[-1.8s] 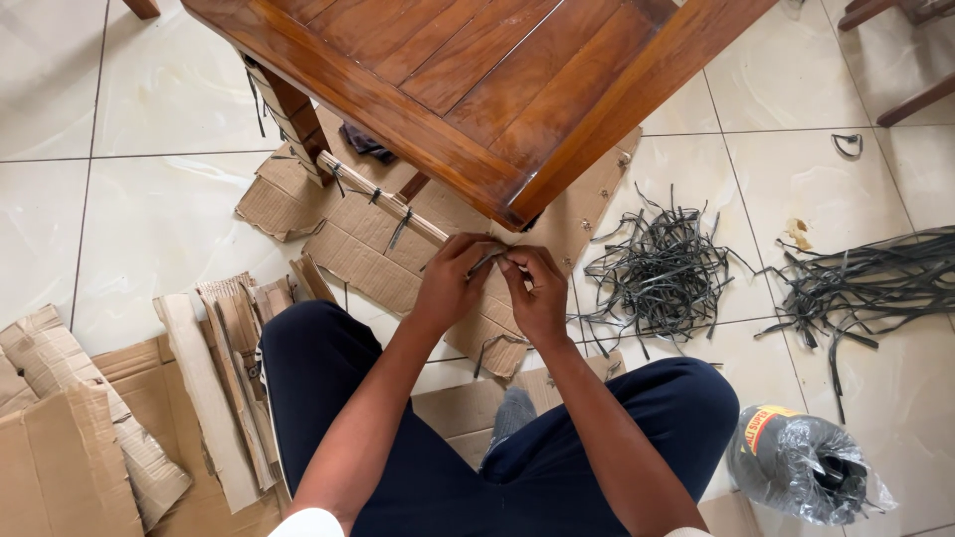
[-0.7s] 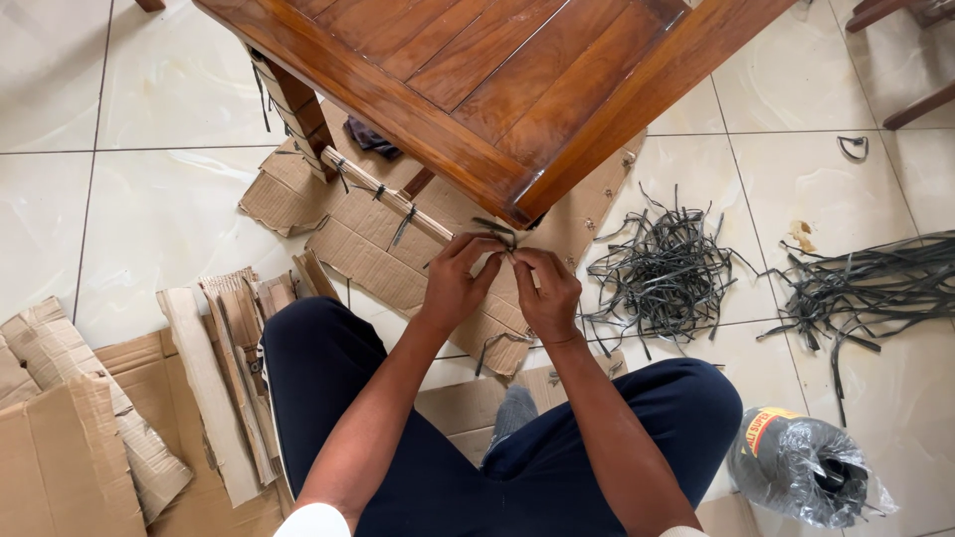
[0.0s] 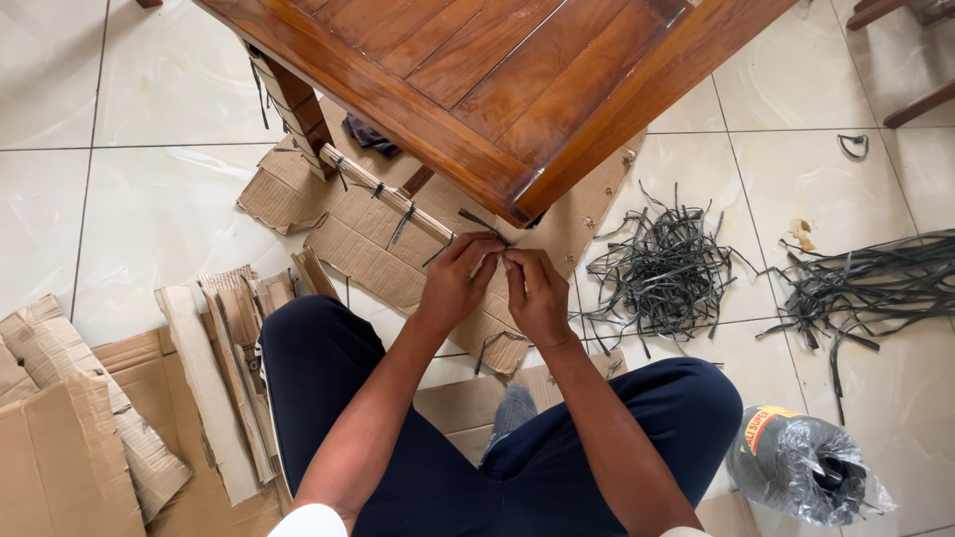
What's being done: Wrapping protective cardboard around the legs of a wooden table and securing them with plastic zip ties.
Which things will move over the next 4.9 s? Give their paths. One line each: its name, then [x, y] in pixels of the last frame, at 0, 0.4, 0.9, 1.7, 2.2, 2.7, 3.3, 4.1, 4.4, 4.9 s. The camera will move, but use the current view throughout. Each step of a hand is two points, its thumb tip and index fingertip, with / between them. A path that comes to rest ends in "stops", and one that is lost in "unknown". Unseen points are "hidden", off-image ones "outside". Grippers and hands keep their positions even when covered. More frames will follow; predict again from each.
black plastic tie strip: [494, 236] [500, 240] [497, 240] [510, 255] stops
black plastic tie strip: [494, 337] [494, 337] [494, 337] [494, 337] [494, 337] [494, 337] [494, 337] [494, 337] [494, 337] [541, 337]
left hand: [496, 257]/[498, 246] [497, 254]/[495, 240] [497, 257]/[498, 250] [490, 235]/[491, 238] [491, 232]/[489, 235] [500, 244]/[497, 243] [507, 266]/[493, 261] [507, 273]/[493, 274] [512, 291]/[498, 291] [517, 343]/[511, 329]
right hand: [511, 261]/[510, 255] [503, 262]/[502, 257] [506, 262]/[497, 257] [518, 272]/[519, 278] [514, 283]/[517, 287] [505, 285]/[504, 288] [499, 291]/[498, 286] [543, 309]/[546, 309] [557, 325]/[559, 324] [582, 336]/[589, 330]

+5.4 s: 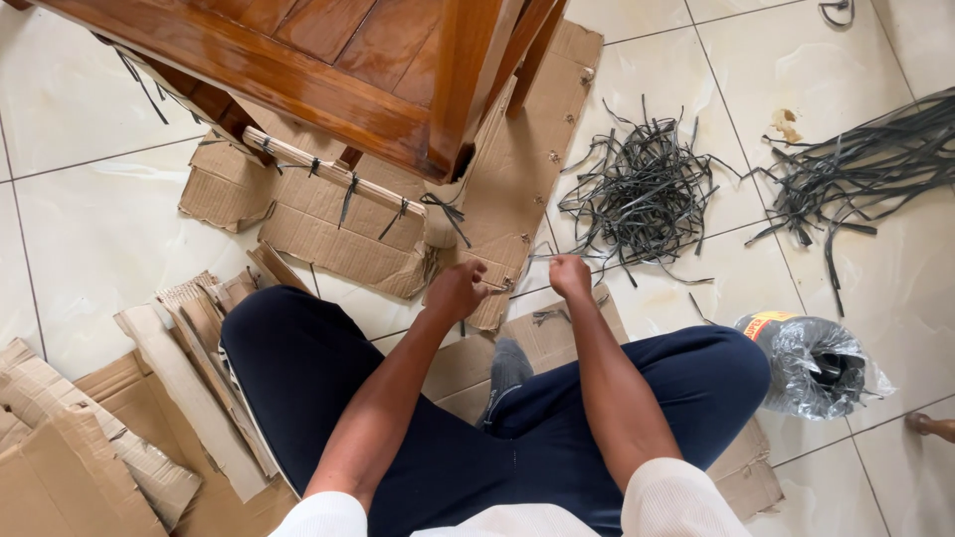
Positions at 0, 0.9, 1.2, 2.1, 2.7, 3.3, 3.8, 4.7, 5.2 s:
black plastic tie strip: [522, 264] [484, 278] [477, 265] [501, 219] [464, 224] [424, 219] [392, 205] [416, 234] [418, 233]
left hand: [489, 290]/[483, 271] [490, 265]/[489, 265] [473, 256]/[478, 261] [460, 224]/[423, 195] [452, 230]/[424, 196] [447, 237]/[429, 202] [406, 205]/[415, 198] [420, 225]/[430, 226] [425, 225]/[429, 229]
right hand: [553, 263]/[554, 259] [505, 234]/[503, 235] [493, 261]/[489, 272] [527, 218]/[528, 230] [470, 220]/[468, 214] [429, 226]/[432, 192] [427, 224]/[431, 196] [429, 221]/[443, 193] [424, 222]/[440, 191]

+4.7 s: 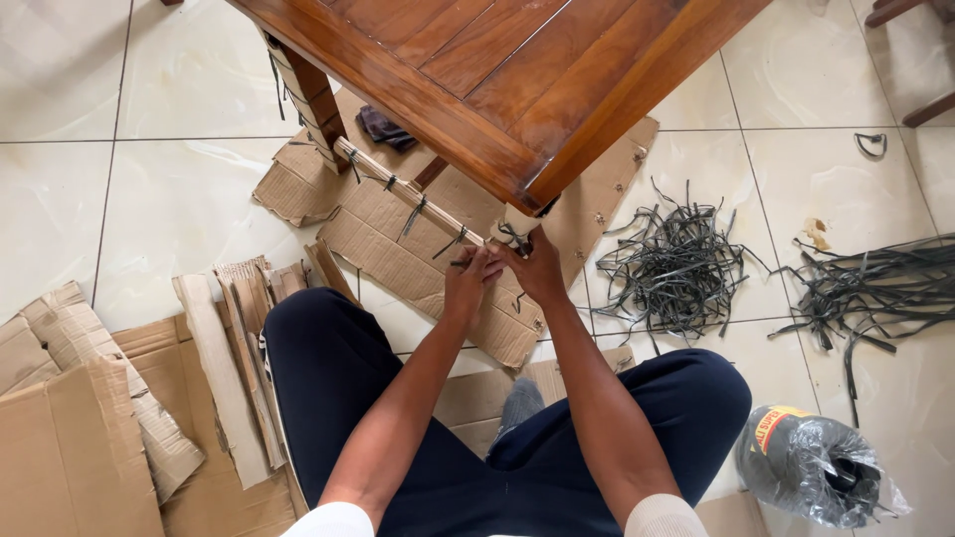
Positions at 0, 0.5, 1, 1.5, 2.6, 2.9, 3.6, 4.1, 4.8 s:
left hand: [482, 249]/[489, 252] [485, 250]/[489, 254] [486, 253]/[489, 256] [491, 257]/[493, 261] [498, 270]/[498, 269] [492, 271]/[497, 268] [490, 257]/[485, 259] [483, 246]/[497, 251] [493, 254]/[496, 254]
right hand: [495, 246]/[511, 224] [492, 246]/[510, 221] [503, 257]/[525, 236] [507, 274]/[504, 274] [504, 255]/[505, 259] [505, 254]/[504, 256] [501, 264]/[500, 252] stops

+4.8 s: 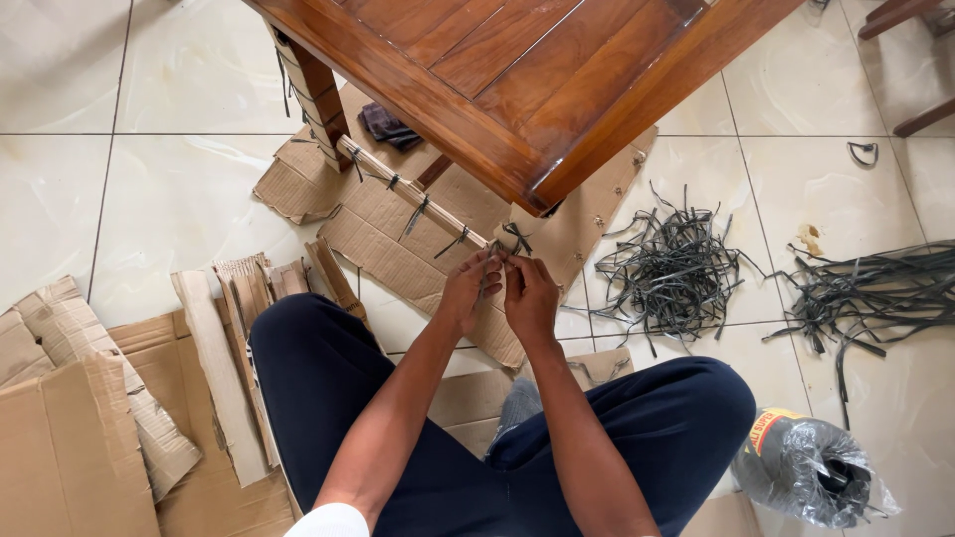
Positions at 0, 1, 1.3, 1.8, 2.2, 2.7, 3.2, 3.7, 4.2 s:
left hand: [495, 257]/[498, 257] [492, 258]/[486, 265] [482, 246]/[477, 250] [474, 242]/[470, 244] [483, 270]/[477, 273] [499, 287]/[493, 287] [502, 262]/[500, 259] stops
right hand: [510, 266]/[510, 259] [508, 272]/[509, 264] [514, 269]/[519, 263] [531, 263]/[530, 257] [531, 262]/[531, 257] [513, 270]/[505, 258] [505, 269]/[504, 258] [509, 267]/[511, 263] [508, 267]/[513, 264]

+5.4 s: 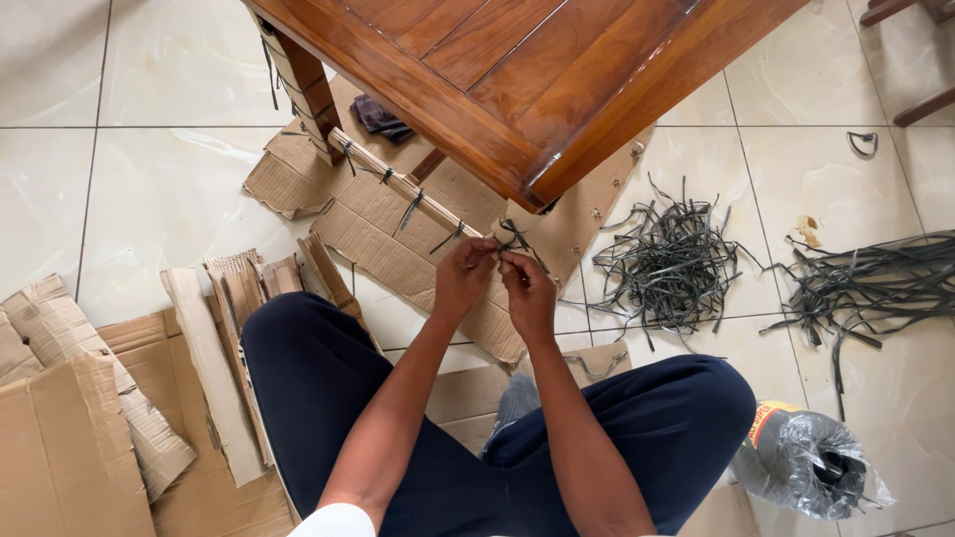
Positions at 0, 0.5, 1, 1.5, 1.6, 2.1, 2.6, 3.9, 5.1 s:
black plastic tie strip: hidden hidden hidden hidden hidden hidden hidden [608, 291] [548, 269]
left hand: [492, 256]/[494, 246] [492, 256]/[493, 260] [489, 245]/[491, 245] [494, 245]/[496, 241] [495, 246]/[497, 241] [489, 242]/[495, 237] [514, 256]/[494, 253] [541, 326]/[533, 318] [516, 279]/[515, 282]
right hand: [505, 265]/[504, 255] [502, 269]/[498, 262] [503, 271]/[504, 268] [501, 270]/[499, 268] [499, 271]/[497, 270] [496, 275]/[499, 275] [501, 284]/[505, 280] [571, 301]/[595, 279] [518, 296]/[514, 303]

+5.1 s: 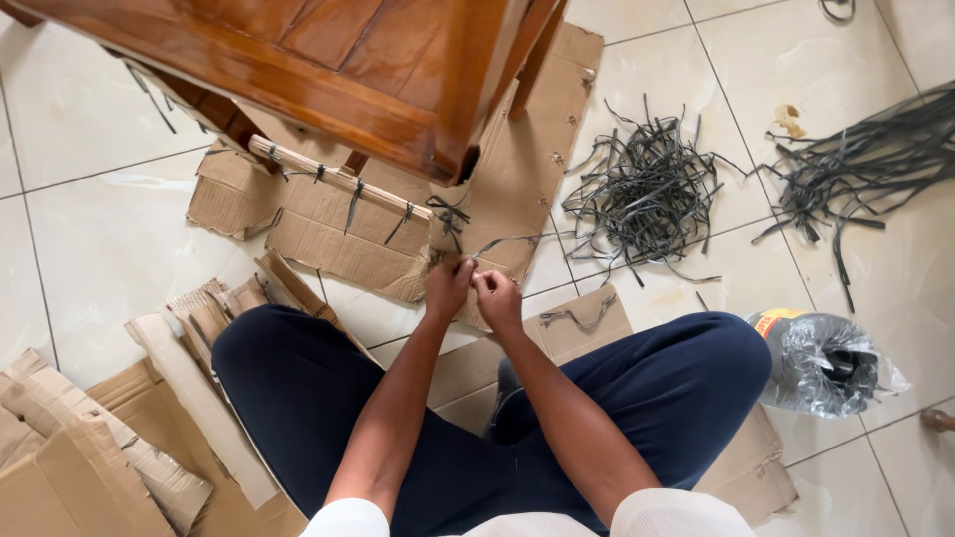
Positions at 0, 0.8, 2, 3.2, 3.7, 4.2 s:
black plastic tie strip: [500, 242] [478, 271] [476, 254] [468, 244] [469, 245] [463, 250]
left hand: [469, 259]/[470, 262] [451, 280]/[448, 276] [406, 229]/[406, 230] [428, 253]/[430, 259] [434, 260]/[435, 265] [446, 259]/[448, 267]
right hand: [474, 275]/[473, 283] [518, 209]/[497, 216] [481, 213]/[487, 221] [473, 243]/[472, 250] [474, 248]/[471, 254] [470, 253]/[465, 259]

